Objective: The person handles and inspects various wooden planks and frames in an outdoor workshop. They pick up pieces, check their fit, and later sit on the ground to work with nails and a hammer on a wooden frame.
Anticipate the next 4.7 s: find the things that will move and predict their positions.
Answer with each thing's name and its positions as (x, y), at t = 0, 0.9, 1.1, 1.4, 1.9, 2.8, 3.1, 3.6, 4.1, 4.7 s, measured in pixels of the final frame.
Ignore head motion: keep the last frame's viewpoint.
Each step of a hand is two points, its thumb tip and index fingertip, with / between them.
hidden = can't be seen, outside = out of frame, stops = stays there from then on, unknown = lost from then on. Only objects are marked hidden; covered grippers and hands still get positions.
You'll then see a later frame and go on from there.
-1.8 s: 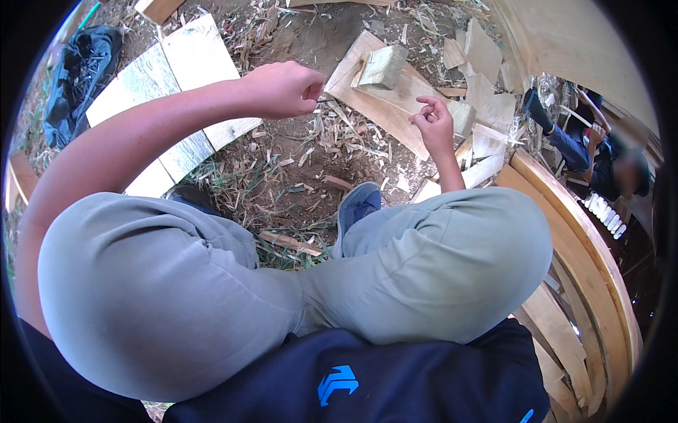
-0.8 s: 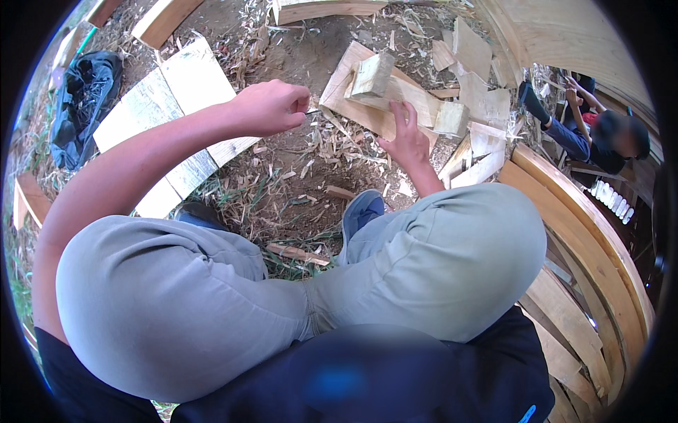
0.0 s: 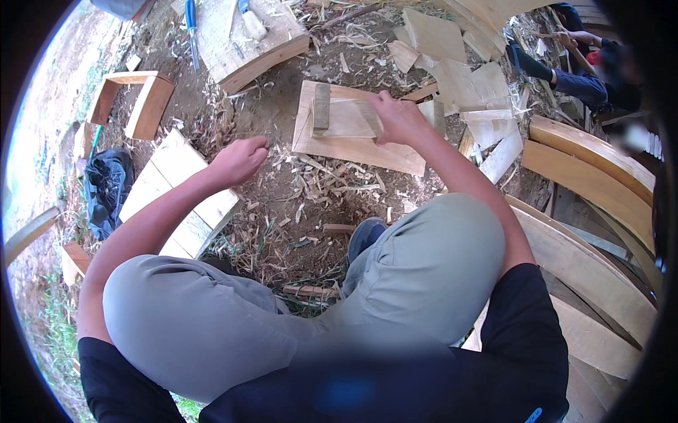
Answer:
pale wooden frame with two block legs: (373, 117) (383, 83) (391, 63) (372, 58) (372, 58) (372, 58) hidden hidden hidden hidden
wide wooden board with pencil marks: (358, 137) (358, 137) (358, 137) (358, 137) (358, 127) (397, 103) (417, 56) (391, 64) stops
small bunch of nails: hidden (268, 147) (267, 148) (259, 144) (195, 108) hidden hidden hidden hidden hidden
left hand: (264, 152)/(260, 155) (263, 151)/(259, 154) (262, 151)/(260, 154) (254, 147)/(252, 151) (196, 119)/(197, 128) (231, 131)/(210, 137) (243, 129)/(221, 131) (239, 144)/(218, 146) (310, 126)/(298, 117) (381, 69)/(351, 84)
right hand: (383, 140)/(374, 101) (389, 85)/(379, 68) (399, 63)/(389, 44) (387, 60)/(388, 39) (367, 130)/(376, 93) (425, 109)/(416, 93) (442, 43)/(426, 27) (394, 36)/(391, 18) (393, 37)/(390, 22) (396, 49)/(393, 43)

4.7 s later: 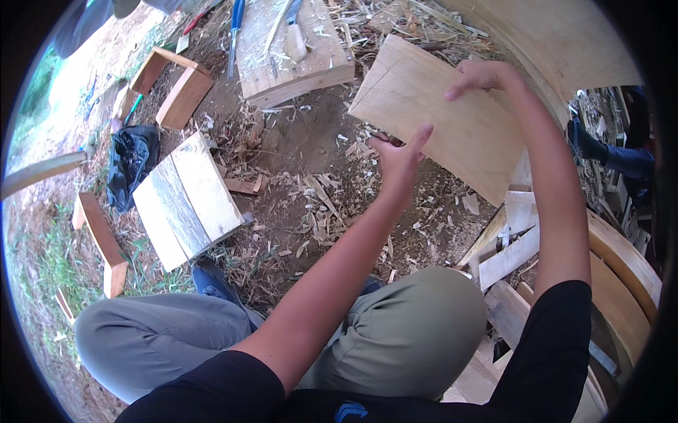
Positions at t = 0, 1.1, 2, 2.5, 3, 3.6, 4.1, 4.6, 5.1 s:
wide wooden board with pencil marks: (440, 116) (356, 171) (343, 173) (345, 180) (354, 183) (352, 183) (351, 184) (365, 179) (354, 171)
left hand: (426, 123)/(391, 129) (341, 190)/(313, 193) (302, 188)/(285, 202) (262, 142)/(237, 147) (288, 152)/(270, 141) (290, 153)/(275, 142) (293, 155)/(278, 143) (316, 162)/(293, 139) (315, 109)/(310, 119)
right hand: (451, 101)/(450, 91) (374, 159)/(382, 145) (357, 150)/(365, 131) (454, 199)/(454, 199) (429, 205)/(430, 203) (447, 202)/(476, 204) (407, 168)/(412, 148) (402, 198)/(406, 197) (386, 186)/(390, 184)

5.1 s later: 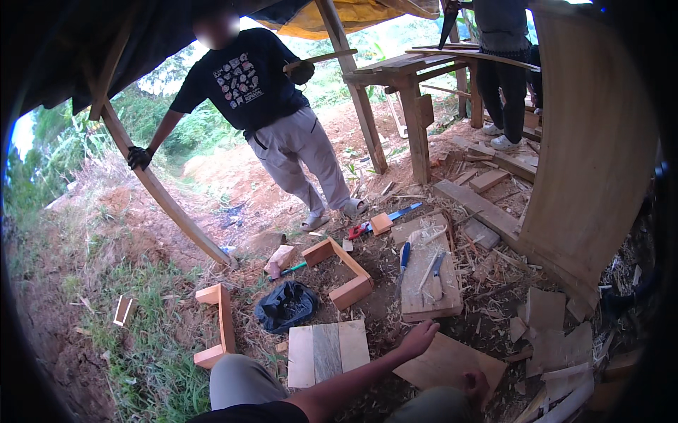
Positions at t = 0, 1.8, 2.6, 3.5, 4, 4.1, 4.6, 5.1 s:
small bunch of nails: hidden (316, 291) hidden (295, 295) (303, 311) (281, 306) (193, 312) (229, 353)
left hand: (439, 326)/(432, 332) (312, 292)/(314, 299) (251, 267)/(256, 271) (292, 297)/(296, 301) (305, 313)/(311, 316) (284, 309)/(289, 311) (201, 313)/(203, 312) (243, 353)/(237, 350)

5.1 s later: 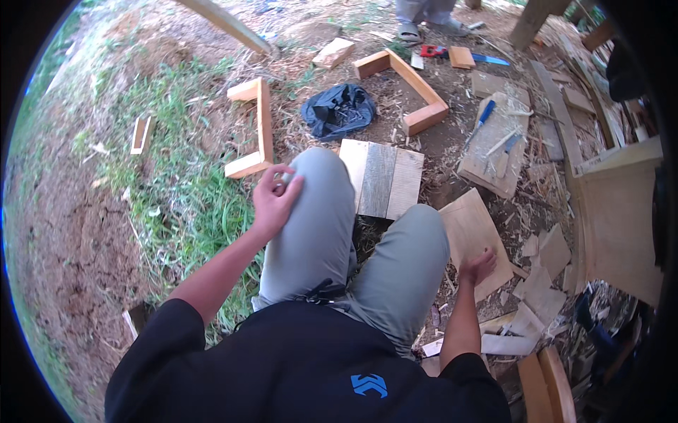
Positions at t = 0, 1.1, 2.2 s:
small bunch of nails: (282, 179) (327, 183) (352, 168)
left hand: (299, 178)/(291, 173) (342, 188)/(333, 185) (363, 173)/(359, 172)

